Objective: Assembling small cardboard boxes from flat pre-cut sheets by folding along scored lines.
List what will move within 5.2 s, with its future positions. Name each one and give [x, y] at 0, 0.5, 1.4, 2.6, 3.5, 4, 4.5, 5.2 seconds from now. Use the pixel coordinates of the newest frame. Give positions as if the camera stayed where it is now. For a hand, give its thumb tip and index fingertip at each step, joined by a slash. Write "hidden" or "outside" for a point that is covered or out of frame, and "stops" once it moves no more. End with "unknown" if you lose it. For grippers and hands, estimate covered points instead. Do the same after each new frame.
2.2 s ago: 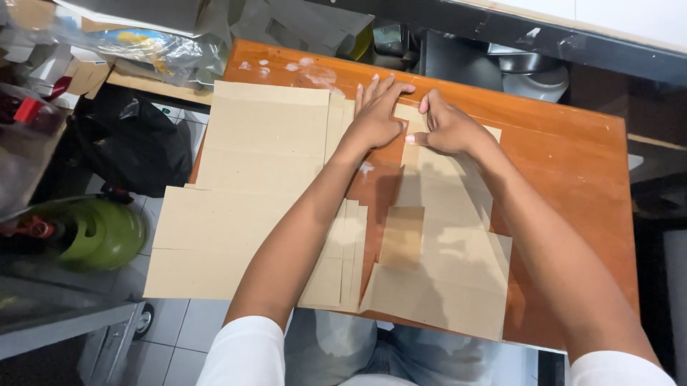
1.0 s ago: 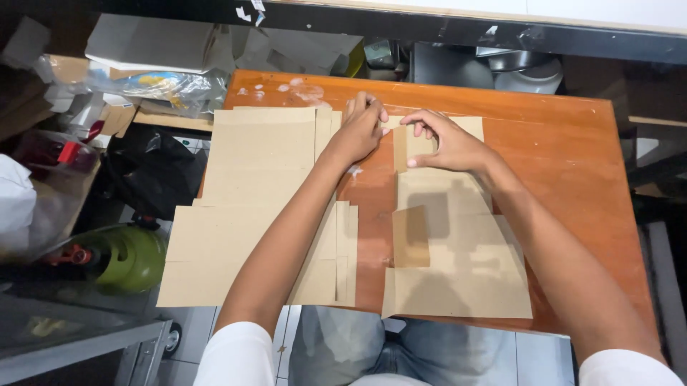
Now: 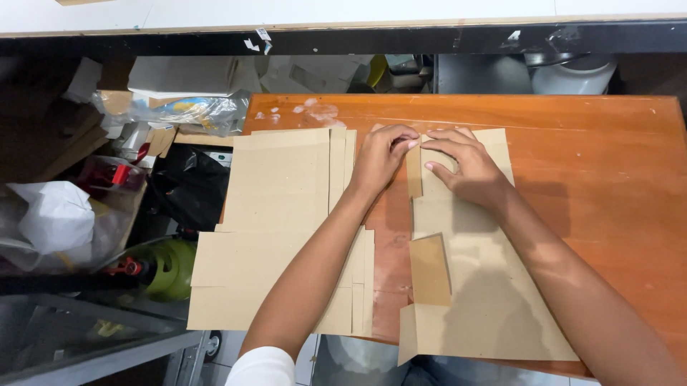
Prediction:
brown cardboard box blank: [472, 238] [469, 239] [474, 242] [478, 240] [477, 245] [476, 245] [480, 252] [481, 249]
left hand: [416, 143]/[421, 137] [407, 144]/[411, 136] [414, 172]/[413, 149] [438, 176]/[444, 146] [462, 160]/[474, 145] stops
right hand: [429, 165]/[419, 146] [417, 179]/[413, 158] [496, 161]/[506, 129] [493, 135]/[503, 121] [491, 152]/[484, 138] [475, 164]/[482, 146] [474, 158]/[483, 140] [475, 183]/[485, 159]

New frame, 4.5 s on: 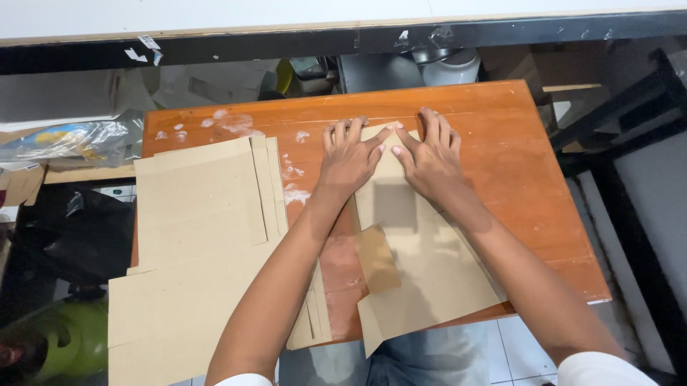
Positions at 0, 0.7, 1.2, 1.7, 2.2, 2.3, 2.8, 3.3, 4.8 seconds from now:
left hand: [381, 148]/[389, 134] [382, 149]/[390, 135] [384, 153]/[387, 120] [388, 154]/[405, 135] [389, 151]/[394, 152] [388, 152]/[393, 153] [388, 150]/[391, 153] [388, 152]/[391, 154] [397, 167]/[389, 139]
right hand: [393, 147]/[397, 130] [398, 169]/[402, 147] [409, 160]/[422, 116] [400, 175]/[394, 169] [400, 164]/[399, 145] [398, 165]/[398, 141] [410, 182]/[406, 165] [402, 172]/[401, 151] [415, 209]/[420, 195]

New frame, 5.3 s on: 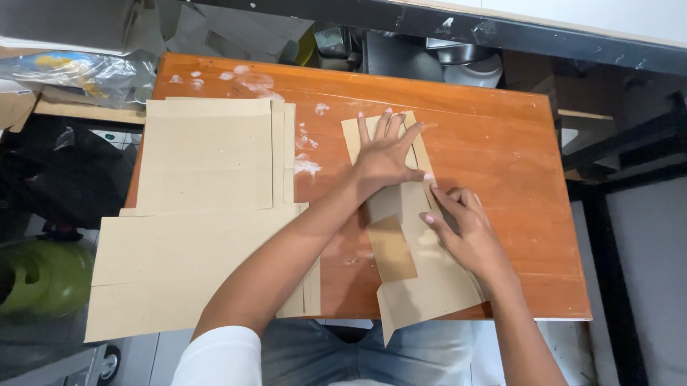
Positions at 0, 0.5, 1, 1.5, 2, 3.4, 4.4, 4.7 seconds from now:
left hand: [432, 180]/[423, 128] [426, 175]/[419, 124] [425, 177]/[421, 125] [427, 176]/[419, 124] [425, 176]/[421, 127] [429, 222]/[442, 149] stops
right hand: [424, 216]/[434, 192] [427, 197]/[431, 183] [423, 212]/[432, 190] [449, 271]/[455, 235] [448, 240]/[483, 209] [448, 254]/[445, 233] [456, 282]/[452, 250] [442, 249]/[444, 219]

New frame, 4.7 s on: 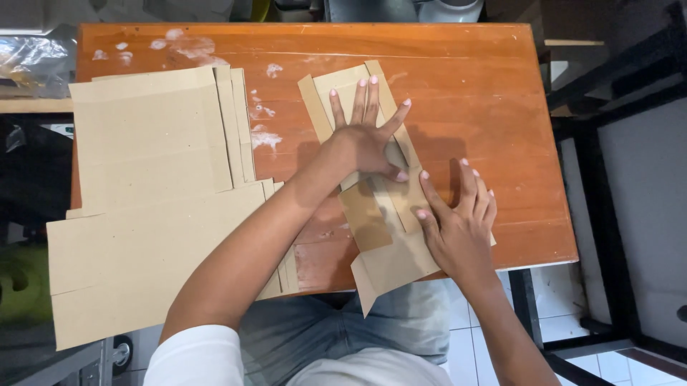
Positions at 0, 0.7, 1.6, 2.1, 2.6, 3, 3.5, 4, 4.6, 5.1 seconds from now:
brown cardboard box blank: [378, 182] [381, 182] [380, 178] [384, 160] [393, 160] [401, 161] [389, 160] [389, 168] [384, 172] [373, 172]
left hand: [406, 184]/[408, 101] [409, 181]/[406, 100] [408, 177]/[412, 101] [408, 268]/[419, 225] [416, 268]/[413, 224] [418, 270]/[416, 224] [416, 267]/[413, 222] [422, 277]/[427, 239] [317, 221]/[322, 184] [367, 323]/[362, 254]
right hand: [417, 211]/[419, 178] [447, 251]/[492, 227] [401, 290]/[420, 244] [453, 264]/[442, 235] [441, 278]/[447, 233] [442, 306]/[448, 258] [432, 301]/[440, 253] [428, 238]/[401, 204] [482, 272]/[448, 205] [446, 231]/[446, 194]

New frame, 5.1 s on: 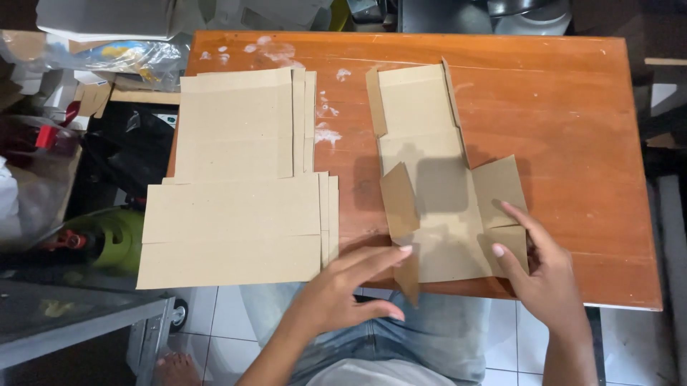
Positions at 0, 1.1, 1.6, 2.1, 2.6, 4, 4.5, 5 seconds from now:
brown cardboard box blank: [427, 175] [424, 152] [418, 136] [418, 135] [408, 146] [414, 170] [415, 163] [409, 144]
left hand: [402, 319]/[405, 250] [419, 260]/[409, 182] [426, 222]/[399, 145] [419, 200]/[401, 143] [386, 237]/[359, 177] [445, 317]/[417, 250] [414, 257]/[381, 180] [384, 195]/[345, 143]
right hand: [497, 246]/[502, 207] [516, 233]/[542, 144] [495, 136]/[493, 117] [474, 140]/[460, 139] [479, 148]/[455, 142] [486, 155]/[468, 121] [510, 161]/[461, 122] [467, 172]/[466, 115]

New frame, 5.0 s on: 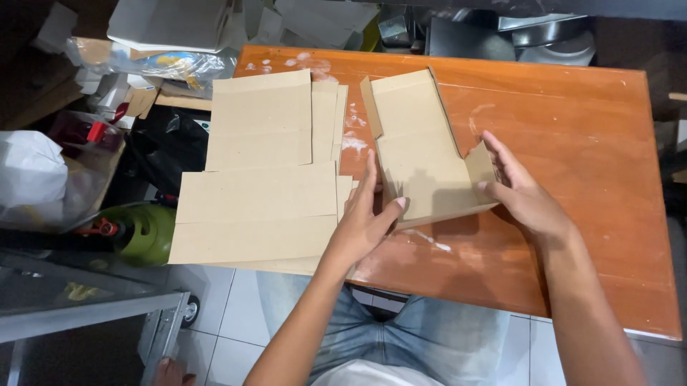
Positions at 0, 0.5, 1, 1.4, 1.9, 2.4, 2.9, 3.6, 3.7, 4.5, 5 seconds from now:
brown cardboard box blank: [427, 155] [426, 168] [440, 173] [456, 158] [468, 148] [460, 167] [471, 171] [470, 173] [468, 184] [466, 181] [449, 190]
left hand: [401, 200]/[368, 151] [384, 203]/[363, 161] [395, 211]/[379, 161] [401, 187]/[406, 163] [411, 166]/[410, 136] [416, 153]/[410, 142] [414, 159]/[417, 137] [407, 154]/[420, 134] [399, 154]/[423, 147] [427, 224]/[431, 166] [396, 213]/[402, 156]
right hand: [481, 186]/[483, 134] [487, 218]/[481, 159] [483, 216]/[483, 177] [498, 168]/[487, 161] [503, 167]/[512, 147] [507, 174]/[510, 147] [508, 173]/[511, 169] [519, 172]/[509, 190] [513, 163]/[500, 153] [498, 170]/[506, 140] [501, 224]/[503, 181]

